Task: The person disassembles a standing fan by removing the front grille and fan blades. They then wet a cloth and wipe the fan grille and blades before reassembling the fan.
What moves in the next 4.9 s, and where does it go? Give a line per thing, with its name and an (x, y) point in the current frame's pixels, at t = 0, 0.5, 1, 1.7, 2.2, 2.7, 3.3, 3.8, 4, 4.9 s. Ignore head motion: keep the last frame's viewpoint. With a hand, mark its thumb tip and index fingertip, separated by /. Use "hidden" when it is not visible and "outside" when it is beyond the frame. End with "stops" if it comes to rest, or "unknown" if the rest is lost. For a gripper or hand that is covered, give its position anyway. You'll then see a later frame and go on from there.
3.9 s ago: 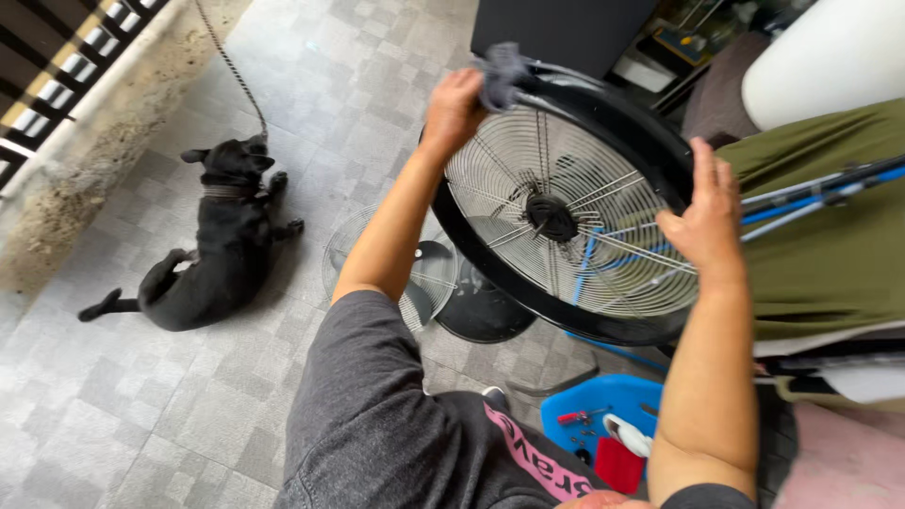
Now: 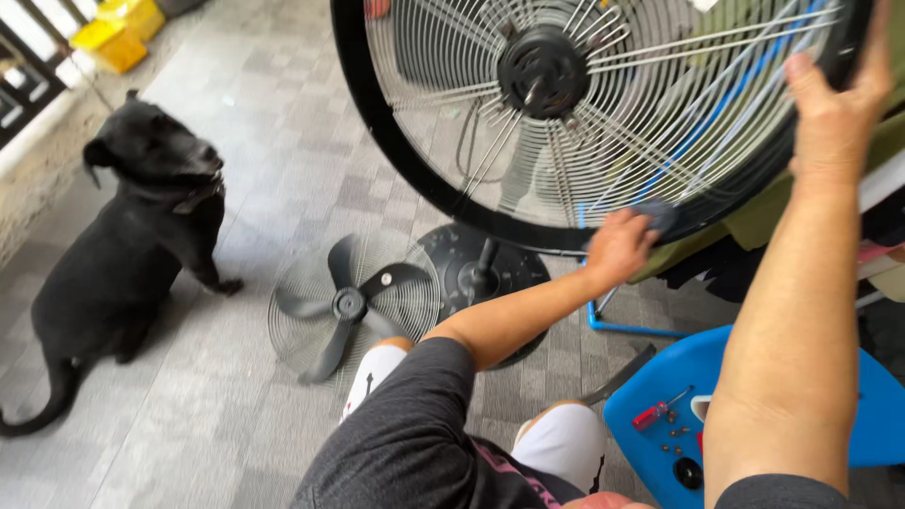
gray cleaning cloth: (652, 216) outside outside (664, 219) (739, 165) (469, 192) (499, 210) (516, 214) (633, 210) outside
left hand: (649, 232)/(641, 224) outside outside (652, 251)/(642, 236) (725, 203)/(720, 180) (469, 206)/(463, 202) (483, 230)/(485, 212) (510, 230)/(513, 221) (632, 226)/(627, 217) outside
right hand: (790, 79)/(870, 3) outside (858, 56)/(872, 8) (812, 64)/(818, 42) unknown

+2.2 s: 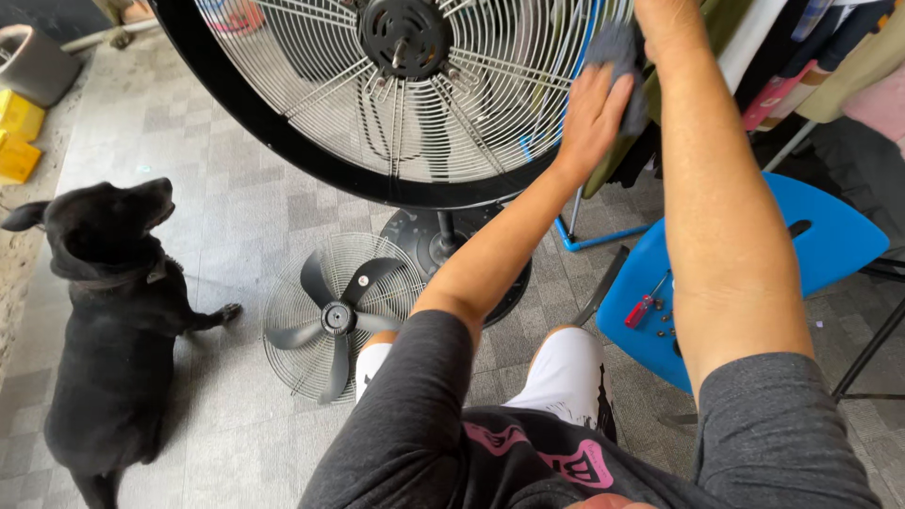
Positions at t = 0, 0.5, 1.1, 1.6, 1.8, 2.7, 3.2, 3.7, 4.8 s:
gray cleaning cloth: (618, 59) (393, 177) (428, 183) (445, 181) (547, 137) outside outside (362, 183) outside
left hand: (618, 100)/(608, 79) (398, 191)/(392, 188) (420, 208)/(416, 190) (446, 198)/(446, 188) (551, 152)/(545, 146) outside outside (359, 174)/(360, 187) outside

